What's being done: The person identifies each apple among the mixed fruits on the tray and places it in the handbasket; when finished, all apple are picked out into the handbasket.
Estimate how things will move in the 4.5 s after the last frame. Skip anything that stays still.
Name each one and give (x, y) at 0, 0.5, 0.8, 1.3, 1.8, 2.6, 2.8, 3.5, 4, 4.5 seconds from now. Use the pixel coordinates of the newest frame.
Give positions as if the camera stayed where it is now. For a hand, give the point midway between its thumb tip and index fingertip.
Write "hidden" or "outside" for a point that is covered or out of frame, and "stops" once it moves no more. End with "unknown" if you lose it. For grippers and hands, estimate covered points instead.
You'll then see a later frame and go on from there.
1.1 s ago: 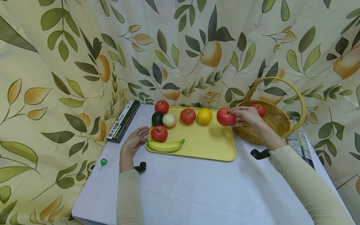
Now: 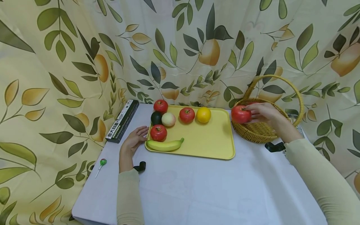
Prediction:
red apple: (241, 114) (246, 116) (250, 120) (250, 121) (247, 122) (244, 119) stops
right hand: (250, 109) (257, 110) (258, 113) (260, 114) (258, 116) (254, 117) (254, 117) (255, 108) (243, 106) (234, 107)

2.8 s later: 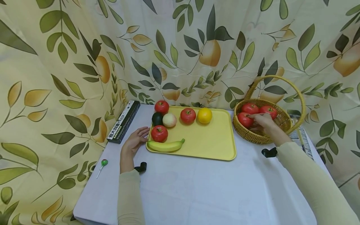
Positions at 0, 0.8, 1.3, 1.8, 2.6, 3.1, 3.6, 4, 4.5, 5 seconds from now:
right hand: (255, 117) (257, 109) (245, 107) (235, 107) (220, 108) (213, 110) (207, 112) (203, 113) (199, 113) (195, 112)

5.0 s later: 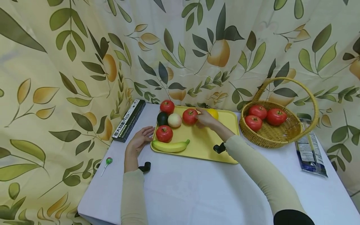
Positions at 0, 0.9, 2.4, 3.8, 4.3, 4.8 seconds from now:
red apple: (190, 117) (189, 120) (197, 121) (206, 118) (211, 118) (215, 118)
right hand: (201, 113) (198, 114) (205, 115) (215, 113) (220, 112) (224, 112)

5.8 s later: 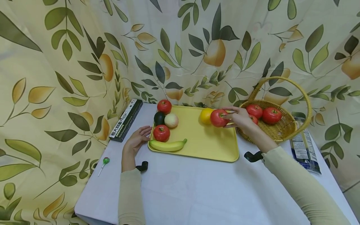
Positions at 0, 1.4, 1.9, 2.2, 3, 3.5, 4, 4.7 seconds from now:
red apple: (219, 118) (233, 118) (239, 119) (242, 119) (250, 122) (259, 124) (262, 126) (258, 126)
right hand: (229, 112) (243, 113) (249, 113) (252, 113) (261, 116) (269, 118) (272, 120) (267, 122)

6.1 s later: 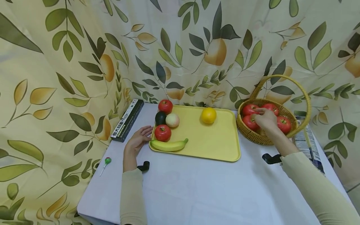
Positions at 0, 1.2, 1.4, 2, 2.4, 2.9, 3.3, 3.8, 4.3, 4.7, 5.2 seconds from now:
right hand: (259, 113) (221, 116) (215, 118) (200, 126) (192, 127) (181, 128) (176, 130) (173, 129) (172, 128) stops

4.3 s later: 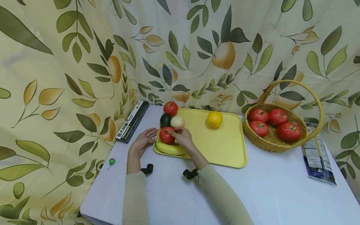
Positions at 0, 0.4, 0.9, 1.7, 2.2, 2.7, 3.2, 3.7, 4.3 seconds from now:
red apple: (168, 136) (168, 136) (166, 135) (169, 134) (174, 132) (180, 132) (186, 131) (197, 128) (208, 126)
right hand: (177, 130) (178, 131) (177, 129) (180, 129) (185, 127) (191, 126) (197, 125) (208, 123) (219, 120)

